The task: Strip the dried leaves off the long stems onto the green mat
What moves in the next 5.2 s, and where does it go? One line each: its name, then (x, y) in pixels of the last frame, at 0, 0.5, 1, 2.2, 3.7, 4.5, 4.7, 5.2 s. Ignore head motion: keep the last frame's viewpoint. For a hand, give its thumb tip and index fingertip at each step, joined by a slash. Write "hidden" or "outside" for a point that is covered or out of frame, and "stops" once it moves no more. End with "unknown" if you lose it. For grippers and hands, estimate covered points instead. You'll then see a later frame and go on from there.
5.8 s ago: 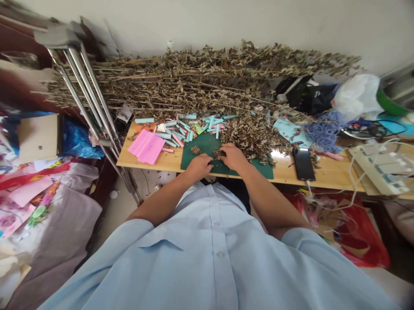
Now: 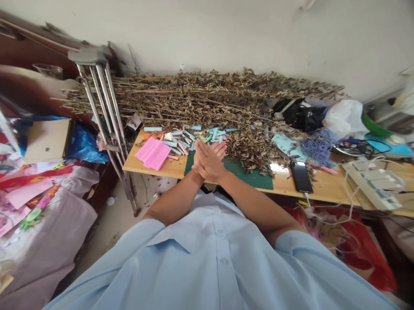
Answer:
left hand: (205, 148)/(212, 140) (208, 147)/(217, 141) (213, 145)/(224, 143) (216, 154)/(217, 154) (216, 163)/(216, 163) stops
right hand: (194, 164)/(197, 140) (193, 161)/(196, 138) (193, 158)/(195, 137) (217, 159)/(217, 156) (220, 163)/(219, 162) stops

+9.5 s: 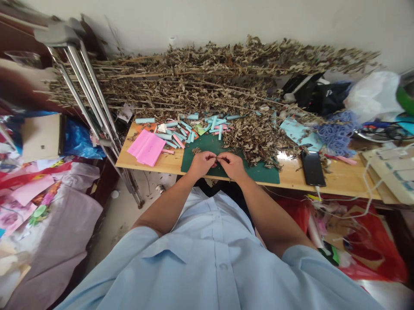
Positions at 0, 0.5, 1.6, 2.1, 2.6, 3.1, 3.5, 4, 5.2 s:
left hand: (215, 159)/(217, 158) (213, 157)/(215, 155) (208, 159)/(215, 157) (215, 176)/(220, 176) (223, 187)/(227, 172) (208, 171)/(211, 170) (206, 168)/(209, 169) (207, 159)/(210, 157) (210, 143)/(225, 142)
right hand: (219, 159)/(217, 159) (223, 154)/(223, 154) (232, 146)/(221, 146) (224, 144)/(215, 147) (239, 146)/(227, 148) (222, 147)/(215, 144) (217, 163)/(206, 159) (220, 156)/(214, 155) (197, 157)/(194, 136)

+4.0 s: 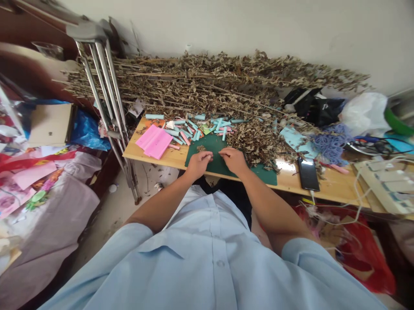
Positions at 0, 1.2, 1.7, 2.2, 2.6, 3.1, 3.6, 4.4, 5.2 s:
small clump of dried leaves: (215, 155) hidden hidden (218, 155) (216, 153) (212, 147) (209, 147) (204, 147) (204, 147)
small dried leaf sprig: hidden hidden hidden hidden hidden hidden hidden (263, 159) (227, 158)
left hand: (211, 155)/(214, 154) (216, 140)/(229, 141) (224, 143)/(230, 138) (208, 138)/(228, 146) (206, 138)/(220, 147) (213, 149)/(217, 145) (215, 160)/(219, 158) (226, 162)/(228, 161) (227, 156)/(227, 155)
right hand: (223, 154)/(217, 154) (203, 151)/(202, 131) (200, 154)/(201, 133) (226, 136)/(223, 124) (220, 156)/(216, 151) (222, 160)/(219, 156) (260, 166)/(259, 161) (263, 159)/(261, 156) (228, 159)/(227, 158)

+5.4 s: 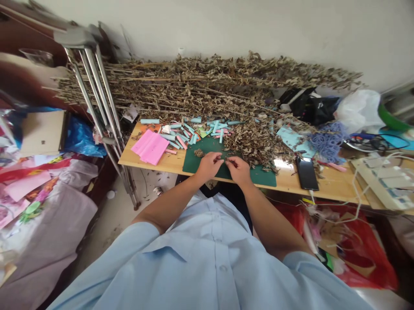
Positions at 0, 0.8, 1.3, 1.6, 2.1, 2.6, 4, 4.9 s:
right hand: (227, 162)/(226, 160) (223, 159)/(222, 157) (224, 159)/(224, 154) (225, 159)/(225, 155) (228, 156)/(230, 153) (225, 159)/(226, 155) (225, 159)/(226, 155) (228, 157)/(230, 153)

